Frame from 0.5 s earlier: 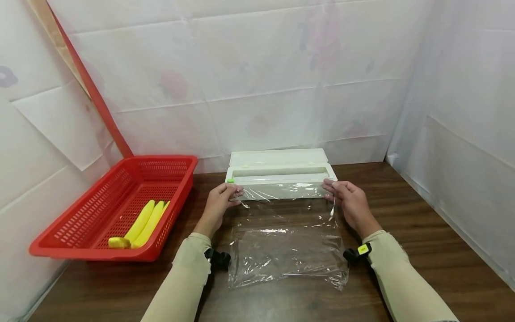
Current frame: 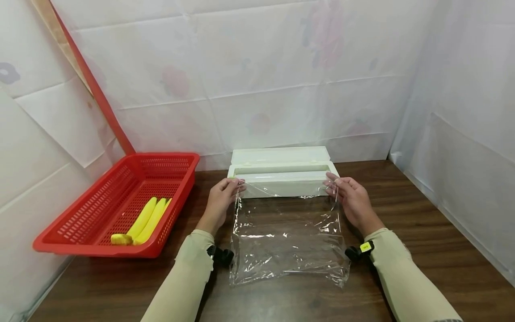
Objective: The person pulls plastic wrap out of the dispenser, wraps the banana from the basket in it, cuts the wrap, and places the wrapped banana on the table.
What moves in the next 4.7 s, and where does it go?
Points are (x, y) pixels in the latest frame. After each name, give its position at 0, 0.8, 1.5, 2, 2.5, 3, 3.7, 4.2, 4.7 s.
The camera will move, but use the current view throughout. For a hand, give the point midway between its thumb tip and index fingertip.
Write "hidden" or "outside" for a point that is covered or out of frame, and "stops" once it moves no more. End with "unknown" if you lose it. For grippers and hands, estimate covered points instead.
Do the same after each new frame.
left hand: (233, 181) (231, 177) (229, 181) (230, 188) (230, 200) (226, 208) (235, 242) (235, 264) (236, 276)
right hand: (330, 182) (336, 179) (339, 181) (340, 184) (336, 191) (341, 206) (326, 238) (330, 255) (334, 265)

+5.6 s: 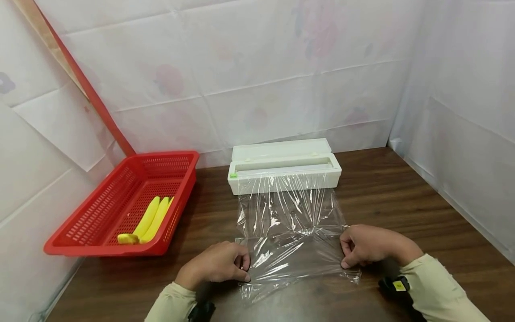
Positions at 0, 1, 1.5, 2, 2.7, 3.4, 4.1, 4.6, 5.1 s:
left hand: (240, 277) (241, 252) (242, 247) (243, 249) stops
right hand: (342, 264) (343, 261) (339, 212) (332, 229) (340, 232) (335, 231) (337, 233) (339, 223) (334, 233)

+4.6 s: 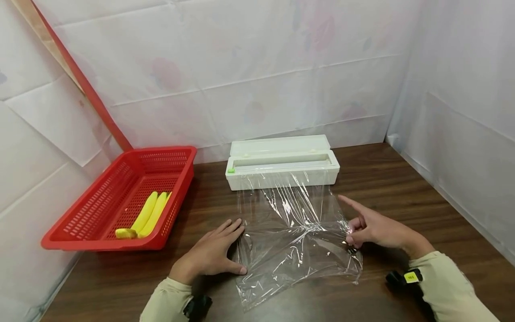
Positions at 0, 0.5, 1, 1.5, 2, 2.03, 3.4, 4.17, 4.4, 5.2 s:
right hand: (336, 218) (331, 228) (333, 229) (335, 228) (336, 223) (336, 223) (320, 247) (324, 260) (325, 261) (329, 265)

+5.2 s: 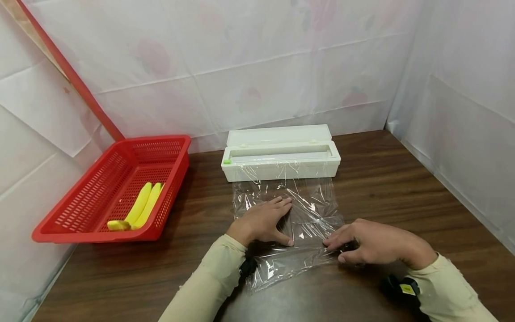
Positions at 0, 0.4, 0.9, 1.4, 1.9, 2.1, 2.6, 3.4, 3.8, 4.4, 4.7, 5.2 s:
left hand: (287, 223) (286, 222) (287, 222) (290, 221) (288, 208) (291, 217) (279, 239) (277, 240) (277, 241) (271, 237) (267, 229) (250, 216)
right hand: (326, 256) (328, 257) (330, 254) (330, 233) (331, 239) (331, 237) (331, 222) (333, 232) (332, 231) (334, 229) (331, 219) (330, 187)

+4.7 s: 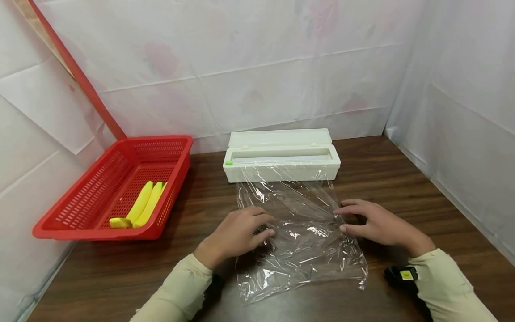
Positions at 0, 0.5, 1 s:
left hand: (268, 229) (252, 216) (241, 219)
right hand: (331, 220) (330, 190) (327, 181)

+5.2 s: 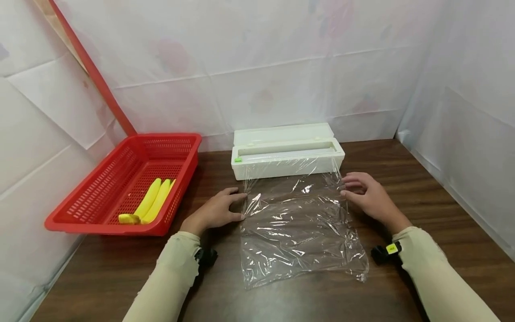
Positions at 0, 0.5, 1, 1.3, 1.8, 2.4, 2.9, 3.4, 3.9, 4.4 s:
left hand: (239, 207) (241, 213) (240, 216) (242, 211) (242, 224) (242, 217) (237, 210) (236, 209) (218, 197) (185, 177)
right hand: (336, 188) (329, 211) (331, 217) (332, 211) (336, 210) (337, 203) stops

